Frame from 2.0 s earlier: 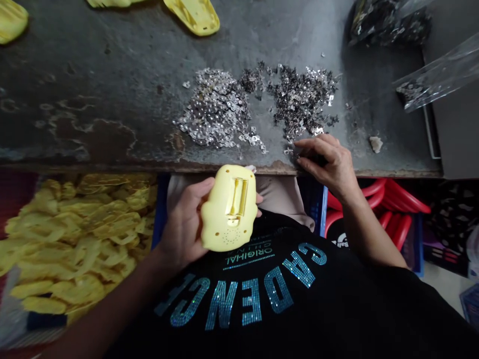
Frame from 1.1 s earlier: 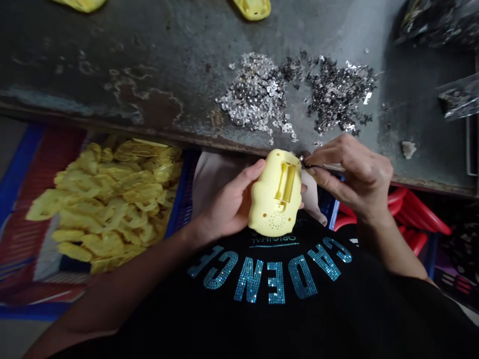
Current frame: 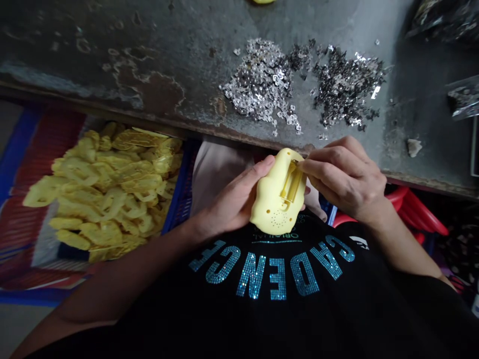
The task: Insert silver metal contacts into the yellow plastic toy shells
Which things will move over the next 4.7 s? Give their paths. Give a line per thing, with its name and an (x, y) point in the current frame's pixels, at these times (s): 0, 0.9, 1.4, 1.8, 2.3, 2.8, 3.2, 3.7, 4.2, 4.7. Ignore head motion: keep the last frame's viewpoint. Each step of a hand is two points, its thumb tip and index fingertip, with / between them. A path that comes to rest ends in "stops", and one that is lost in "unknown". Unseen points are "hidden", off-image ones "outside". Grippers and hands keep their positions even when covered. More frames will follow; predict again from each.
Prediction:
yellow plastic toy shell: (278, 192) (278, 194) (285, 189) (299, 186) (278, 188) (215, 142) (246, 162) (269, 187) (275, 185) (275, 184)
small silver metal contact: hidden hidden hidden hidden hidden (299, 129) (293, 141) (279, 167) (281, 171) hidden
left hand: (277, 153)/(302, 155) (278, 157)/(304, 159) (279, 190)/(286, 159) (297, 214)/(301, 173) unknown
right hand: (303, 178)/(291, 171) (305, 173)/(293, 164) (301, 172)/(301, 162) (312, 177)/(314, 166) (284, 171)/(288, 158) (305, 127)/(304, 132) (303, 124)/(305, 130) (279, 166)/(289, 169) (281, 169)/(287, 172) (279, 177)/(275, 145)

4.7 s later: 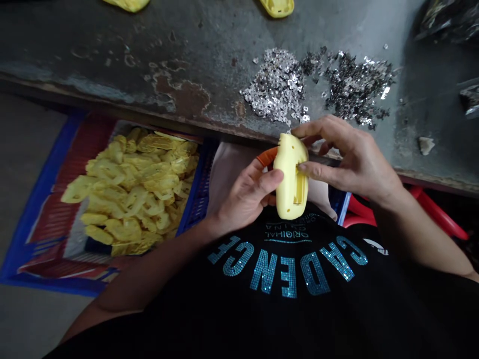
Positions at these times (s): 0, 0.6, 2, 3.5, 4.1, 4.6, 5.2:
yellow plastic toy shell: (291, 177) (296, 178) (300, 165) (328, 162) (267, 135) (260, 138) (276, 162)
left hand: (282, 168)/(288, 152) (299, 185)/(296, 172) (300, 177)/(295, 149) (324, 195)/(327, 166) (261, 127)/(264, 107) (245, 108)/(275, 122) (263, 127)/(296, 143)
right hand: (296, 169)/(292, 141) (303, 174)/(309, 143) (305, 164)/(313, 123) unknown

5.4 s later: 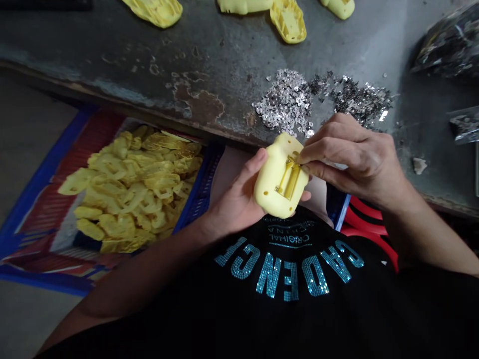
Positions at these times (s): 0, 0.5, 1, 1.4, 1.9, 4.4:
yellow plastic toy shell: (282, 176) (284, 178) (283, 177) (287, 181) (304, 187) hidden
small metal spring contact: (296, 157) (294, 161) (294, 162) (299, 169) hidden hidden
left hand: (277, 146)/(301, 158) (275, 146)/(301, 157) (270, 149)/(300, 160) (274, 164)/(299, 163) (307, 241)/(304, 181) unknown
right hand: (299, 172)/(293, 165) (301, 173)/(292, 170) (309, 172)/(299, 169) (313, 183)/(303, 167) (307, 198)/(314, 162) unknown

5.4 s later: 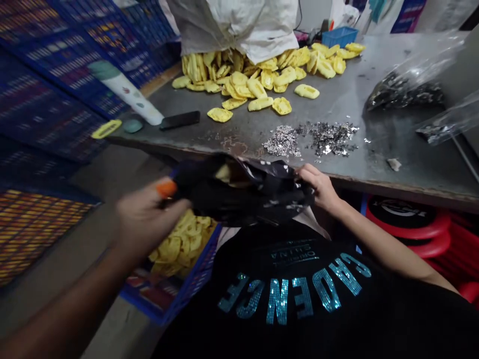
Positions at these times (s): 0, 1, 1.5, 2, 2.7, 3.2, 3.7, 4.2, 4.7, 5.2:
black bag with white print: (241, 190) (270, 201) (270, 201) (249, 198) (257, 196) (260, 200) (261, 204) (259, 203) (269, 198) (265, 202)
red tape roll: hidden hidden hidden (239, 211) (239, 211) (239, 211) (239, 211) (271, 211) (260, 200) (247, 187)
crumpled white plastic bag: hidden hidden hidden (238, 200) hidden hidden hidden hidden hidden (257, 196)
left hand: (185, 210)/(192, 200) (268, 172)/(273, 170) (271, 192)/(274, 173) (241, 156)/(244, 145) (265, 253)/(264, 242) (244, 268)/(229, 267) (220, 212)/(232, 203) (249, 209)/(260, 200) unknown
right hand: (294, 186)/(290, 187) (273, 177)/(270, 165) (284, 178)/(281, 165) (283, 238)/(269, 211) (291, 198)/(291, 195) unknown

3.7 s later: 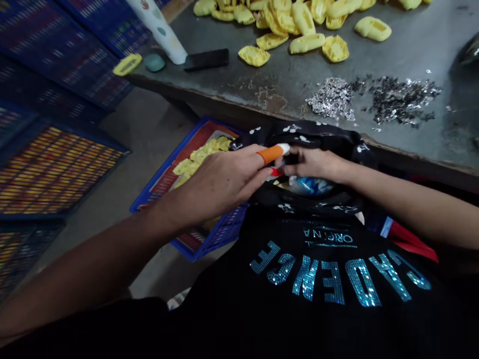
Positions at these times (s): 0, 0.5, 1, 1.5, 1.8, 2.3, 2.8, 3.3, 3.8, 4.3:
black bag with white print: (307, 170) (311, 166) (311, 165) (320, 167) (340, 179) (340, 179) (332, 168) (318, 165) stops
red tape roll: (275, 173) (312, 180) (304, 165) (295, 147) (314, 164) (304, 117) (334, 121) (354, 122) (356, 115) (344, 120)
crumpled white plastic bag: hidden hidden hidden (317, 157) (313, 182) (272, 183) (301, 180) stops
left hand: (266, 169)/(275, 163) (299, 172)/(312, 163) unknown
right hand: (283, 172)/(281, 171) (316, 165)/(322, 161) (330, 149)/(320, 150) (332, 172)/(322, 134) (330, 167)/(321, 163) (310, 193)/(293, 186) (374, 145)/(371, 133) (393, 97)/(387, 112) (391, 106)/(393, 97) (373, 116)/(374, 107)

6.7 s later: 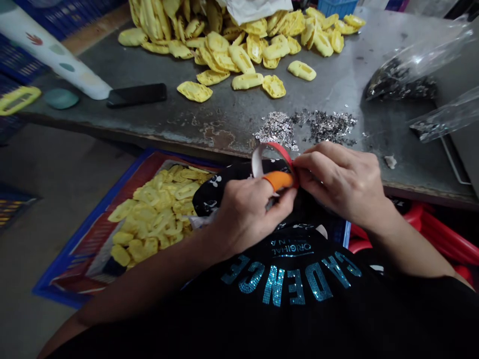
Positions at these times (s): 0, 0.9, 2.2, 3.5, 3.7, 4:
red tape roll: (273, 168) (277, 172) (279, 187) (280, 191) stops
left hand: (292, 188)/(283, 200) (288, 194)/(276, 213) (283, 205)/(284, 209) (289, 208)/(276, 228) (291, 210)/(276, 233) (290, 215)/(280, 232)
right hand: (299, 168)/(298, 175) (301, 182)/(302, 193) (327, 187)/(326, 195) (304, 201)/(304, 206) (308, 199)/(304, 205) (313, 195)/(310, 199)

